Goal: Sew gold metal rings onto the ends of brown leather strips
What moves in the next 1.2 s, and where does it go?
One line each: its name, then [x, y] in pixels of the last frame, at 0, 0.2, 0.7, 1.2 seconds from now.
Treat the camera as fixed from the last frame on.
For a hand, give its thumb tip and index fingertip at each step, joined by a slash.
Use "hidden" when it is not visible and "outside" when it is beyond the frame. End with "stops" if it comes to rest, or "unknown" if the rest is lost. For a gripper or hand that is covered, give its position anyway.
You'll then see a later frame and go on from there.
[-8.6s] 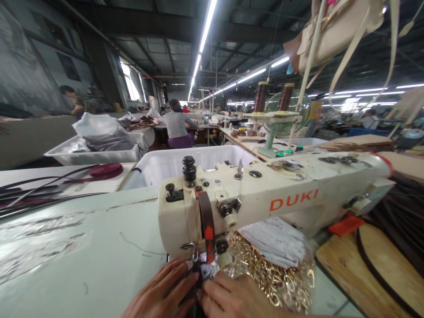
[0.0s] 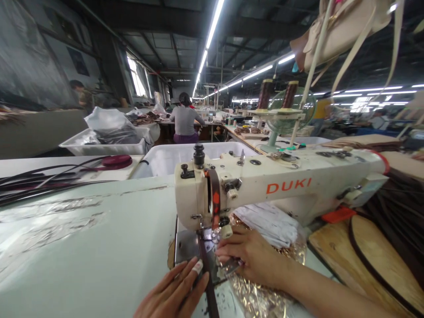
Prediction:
brown leather strip: hidden [211, 295] [206, 264] [203, 245]
gold metal ring clasp: hidden hidden [213, 311] [207, 267]

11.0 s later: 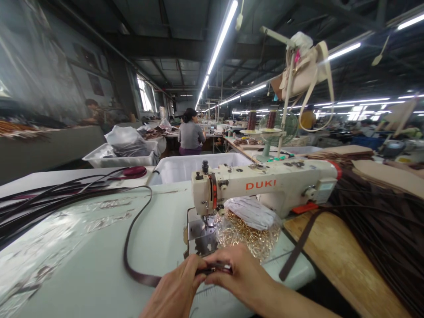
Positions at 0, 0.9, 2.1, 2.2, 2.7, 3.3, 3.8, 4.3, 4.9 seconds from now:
brown leather strip: [126, 252] [146, 217] [172, 178] [174, 179] stops
gold metal ring clasp: [211, 269] [206, 246] hidden hidden hidden hidden hidden hidden hidden
metal thread snips: [223, 268] [219, 232] hidden hidden hidden hidden hidden hidden hidden
left hand: [200, 274]/[208, 276] [204, 239]/[204, 244] [201, 231]/[208, 228] [202, 229]/[209, 226] [201, 229]/[207, 228] [201, 230]/[209, 226] [201, 230]/[207, 230] [197, 231]/[210, 225] [200, 222]/[203, 227]
right hand: [205, 281]/[201, 272] [206, 242]/[209, 248] [214, 234]/[213, 237] [214, 235]/[212, 236] [213, 238]/[212, 237] [214, 237]/[212, 237] [217, 237]/[212, 235] [218, 229]/[218, 231] [217, 227]/[212, 225]

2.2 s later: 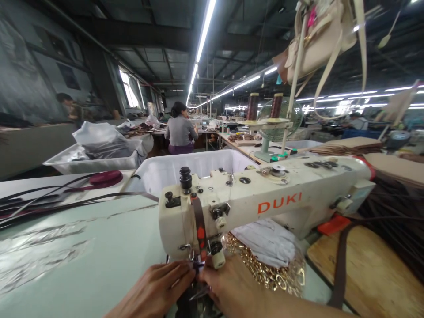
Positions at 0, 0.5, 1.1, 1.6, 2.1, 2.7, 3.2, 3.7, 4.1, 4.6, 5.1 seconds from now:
brown leather strip: [142, 194] [142, 194] [142, 194] [143, 195] [146, 194] [146, 197] [154, 210] [137, 227] [109, 243] [109, 242] [129, 257]
left hand: [186, 286]/[199, 272] [185, 282]/[196, 272] [185, 285]/[199, 270] [186, 283]/[196, 276] [180, 280]/[201, 265] [186, 263]/[191, 267] [187, 265]/[199, 257] [186, 270]/[193, 265] [188, 269]/[193, 263] [187, 263]/[193, 263] [191, 301]/[193, 312]
right hand: [207, 282]/[205, 283] [207, 286]/[205, 284] [208, 282]/[206, 282] [213, 282]/[206, 280] [213, 271]/[214, 274] [212, 267]/[205, 261] [211, 291]/[203, 284] [218, 278]/[202, 267] [214, 255]/[215, 261] [216, 257]/[217, 265] [208, 272]/[215, 256]

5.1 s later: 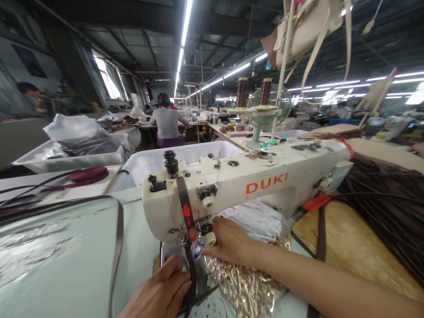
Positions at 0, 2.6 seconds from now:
brown leather strip: [119, 247] [53, 292]
left hand: [186, 281]/[188, 291] [184, 297]/[196, 265]
right hand: [202, 255]/[208, 240] [372, 133]/[364, 140]

